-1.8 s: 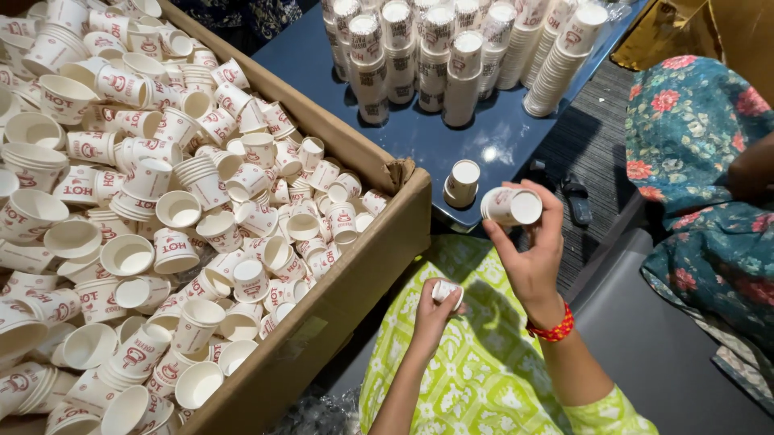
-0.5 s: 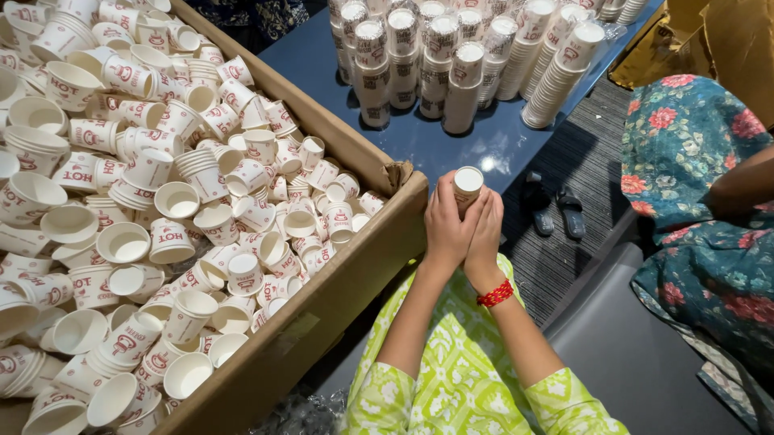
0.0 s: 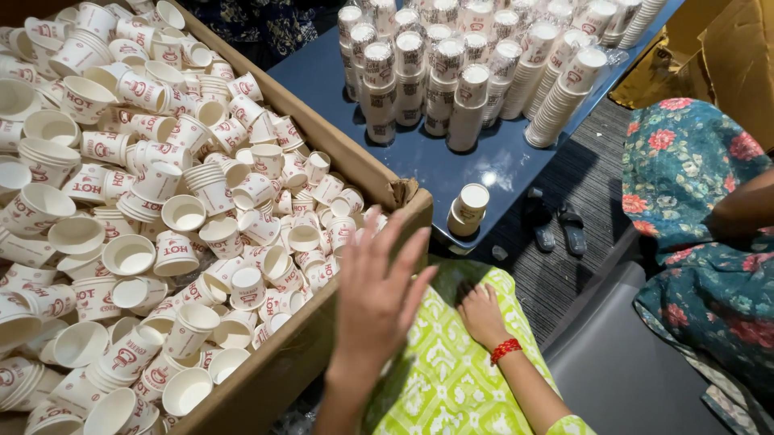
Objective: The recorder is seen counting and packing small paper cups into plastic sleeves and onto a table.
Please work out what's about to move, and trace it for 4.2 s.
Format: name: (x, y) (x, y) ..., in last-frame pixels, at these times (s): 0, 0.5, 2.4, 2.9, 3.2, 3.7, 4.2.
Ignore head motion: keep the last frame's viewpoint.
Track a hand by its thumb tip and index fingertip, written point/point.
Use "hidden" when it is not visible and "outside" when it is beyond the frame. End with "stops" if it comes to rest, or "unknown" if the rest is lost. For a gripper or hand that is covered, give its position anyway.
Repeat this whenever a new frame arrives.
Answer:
white paper cup: hidden hidden hidden (468, 327) (522, 280) (473, 198) hidden
white paper cup: hidden hidden hidden (426, 314) (441, 306) (449, 308) (456, 307)
left hand: (434, 271)/(422, 228) (207, 367)/(155, 346) unknown
right hand: (459, 306)/(462, 291) (451, 298)/(448, 283) (501, 318)/(509, 290) (479, 325)/(469, 316) (501, 277)/(527, 260) (449, 197)/(467, 184) (464, 300)/(475, 282)

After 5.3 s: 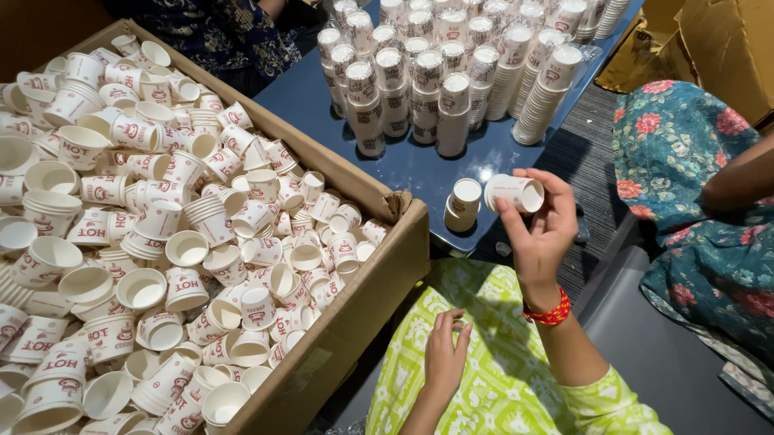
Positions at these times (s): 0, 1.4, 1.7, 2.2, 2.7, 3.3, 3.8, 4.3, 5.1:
small stack of paper cups: hidden hidden hidden (212, 350) (201, 356) (417, 354) (473, 318) (525, 231) hidden
white paper cup: hidden hidden hidden hidden hidden (449, 368) (452, 330) (454, 306) (451, 306)
left hand: (469, 326)/(461, 313) (253, 362)/(204, 336) (255, 370)/(213, 349) (240, 364)/(208, 325) (253, 374)/(194, 333) (465, 385)/(414, 329) (491, 328)/(464, 296) (473, 306)/(452, 288) (467, 306)/(455, 292)
right hand: (501, 201)/(528, 174) (458, 317)/(488, 285) (461, 313)/(488, 283) (463, 312)/(487, 282) (463, 310)/(487, 282) (465, 316)/(468, 296) (491, 313)/(472, 309) (500, 234)/(545, 205) (467, 223)/(503, 187)

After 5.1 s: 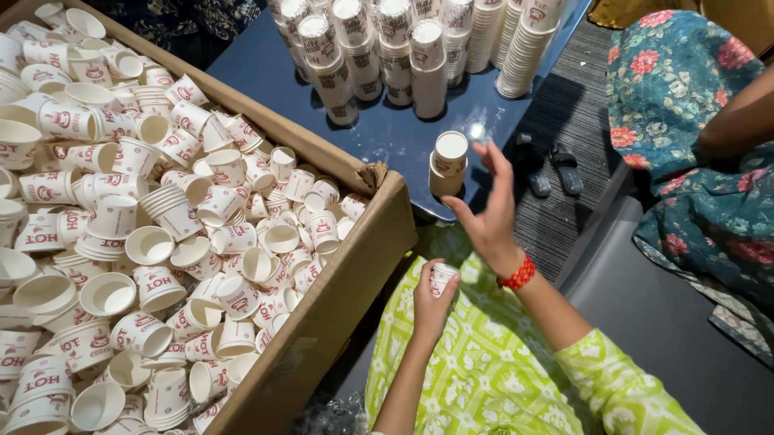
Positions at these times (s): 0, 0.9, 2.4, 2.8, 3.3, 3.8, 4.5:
white paper cup: (441, 279) (501, 227) hidden hidden hidden hidden hidden
white paper cup: hidden (437, 280) (479, 161) (455, 137) hidden hidden hidden
small stack of paper cups: (167, 398) (167, 398) (167, 398) (167, 398) (167, 398) (170, 390) (349, 373)
left hand: (458, 278)/(444, 264) (421, 280)/(436, 272) (419, 256)/(443, 245) (458, 289)/(475, 284) (247, 327)/(209, 300) (197, 398)/(151, 370) (329, 388)/(348, 371)
right hand: (447, 196)/(483, 153) (472, 232)/(508, 199) (447, 176)/(481, 136) (429, 155)/(453, 120) (442, 192)/(496, 144) (482, 246)/(492, 216) (476, 267)/(470, 246)

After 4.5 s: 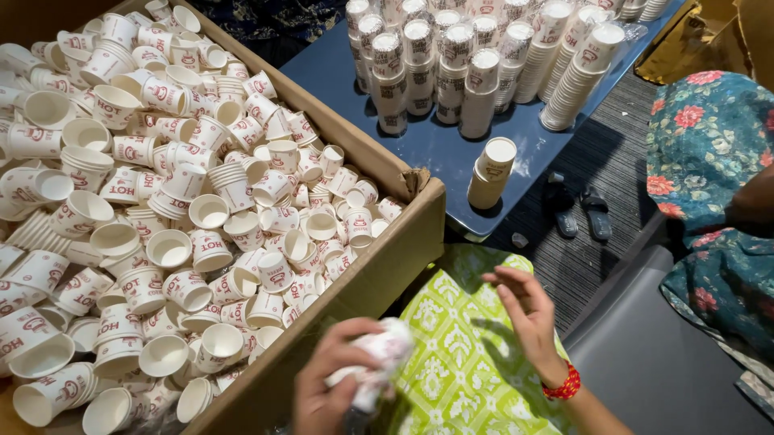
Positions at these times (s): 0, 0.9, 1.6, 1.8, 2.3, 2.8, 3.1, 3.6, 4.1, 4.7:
tall stack of paper cups: (491, 174) (491, 174) (490, 165) (494, 159) (478, 165) stops
small stack of paper cups: (375, 360) (480, 292) (496, 148) hidden hidden hidden hidden hidden hidden hidden
small stack of paper cups: hidden hidden hidden hidden hidden (206, 357) (216, 344) (463, 291) (525, 223) (491, 151)
white paper cup: hidden hidden hidden hidden hidden hidden (261, 378) (469, 325) (453, 309) (457, 308)
left hand: (353, 372)/(371, 361) (437, 295)/(467, 288) (458, 305)/(474, 294) (482, 315)/(487, 304) (247, 305)/(210, 270) (197, 352)/(199, 335) (274, 354)/(259, 343) (457, 315)/(469, 303) (456, 314)/(458, 293) (456, 304)/(461, 292)
right hand: (503, 288)/(499, 267) (468, 305)/(483, 265) (470, 161)/(513, 120) (466, 174)/(494, 146) (453, 197)/(495, 161) (470, 207)/(497, 173) (487, 245)/(521, 214) (458, 291)/(456, 271) (504, 233)/(529, 199) (466, 151)/(489, 131)

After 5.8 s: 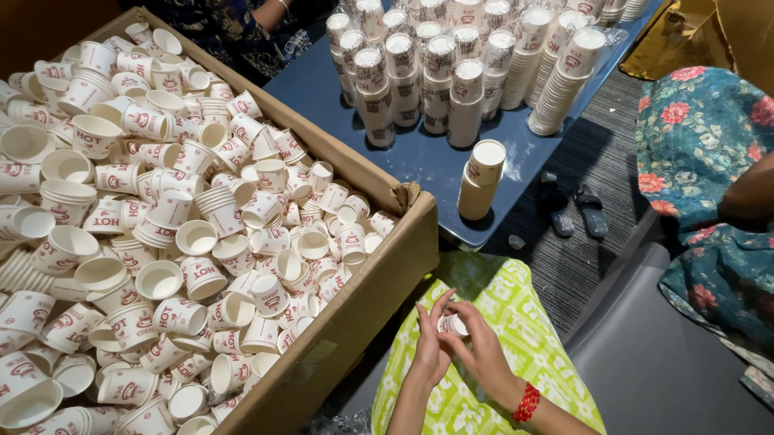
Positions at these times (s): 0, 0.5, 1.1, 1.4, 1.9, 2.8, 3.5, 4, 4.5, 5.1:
white paper cup: (452, 325) (504, 141) (489, 151) hidden hidden hidden hidden hidden hidden hidden
clear plastic sleeve: hidden hidden hidden hidden hidden outside outside (422, 331) (442, 326) (472, 366)
left hand: (419, 305)/(452, 290) (448, 312)/(456, 297) (447, 308)/(455, 297) (447, 308)/(454, 297) (444, 309)/(452, 299) outside outside (421, 401)/(400, 344) (397, 325)/(397, 322) (469, 339)/(478, 325)
right hand: (443, 334)/(449, 306) (486, 144)/(513, 105) (452, 186)/(485, 152) (449, 201)/(500, 156) (469, 295)/(475, 278) (448, 296)/(439, 283) (446, 305)/(442, 289) (477, 324)/(458, 324) (485, 329)/(488, 327) (479, 353)/(480, 342)

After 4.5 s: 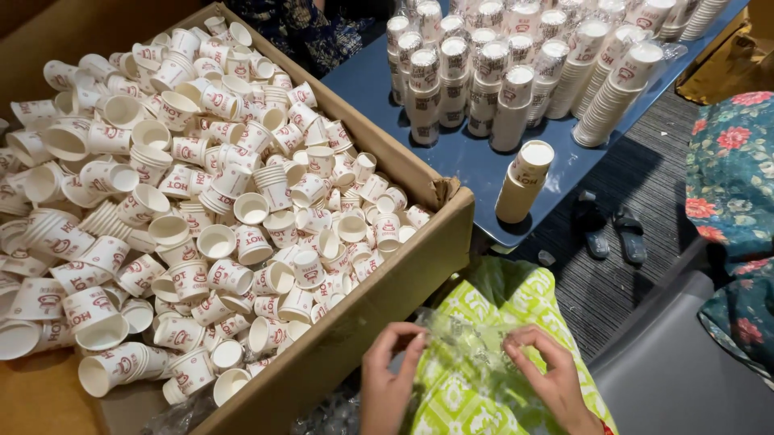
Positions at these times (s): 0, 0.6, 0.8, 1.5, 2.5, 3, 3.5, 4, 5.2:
tall stack of paper cups: (522, 182) (522, 182) (522, 182) (522, 182) (522, 182) (522, 182) (526, 199) (543, 314) (522, 351)
clear plastic sleeve: (466, 344) (494, 390) (497, 381) (495, 375) (507, 235) (573, 135) (540, 179) (548, 325) (531, 345)
left hand: (420, 337)/(420, 334) (493, 361)/(504, 348) (483, 369)/(501, 350) (506, 367)/(510, 358) (519, 196)/(521, 198) (510, 193)/(507, 178) (504, 220)/(504, 210) (524, 237)/(526, 237) (528, 247)/(513, 266)
right hand: (511, 353)/(514, 352) (501, 377)/(504, 366) (507, 364)/(506, 354) (529, 337)/(526, 331) (582, 152)/(574, 155) (552, 178)/(551, 171) (543, 203)/(544, 195) (571, 238)/(561, 241) (561, 267)/(538, 276)

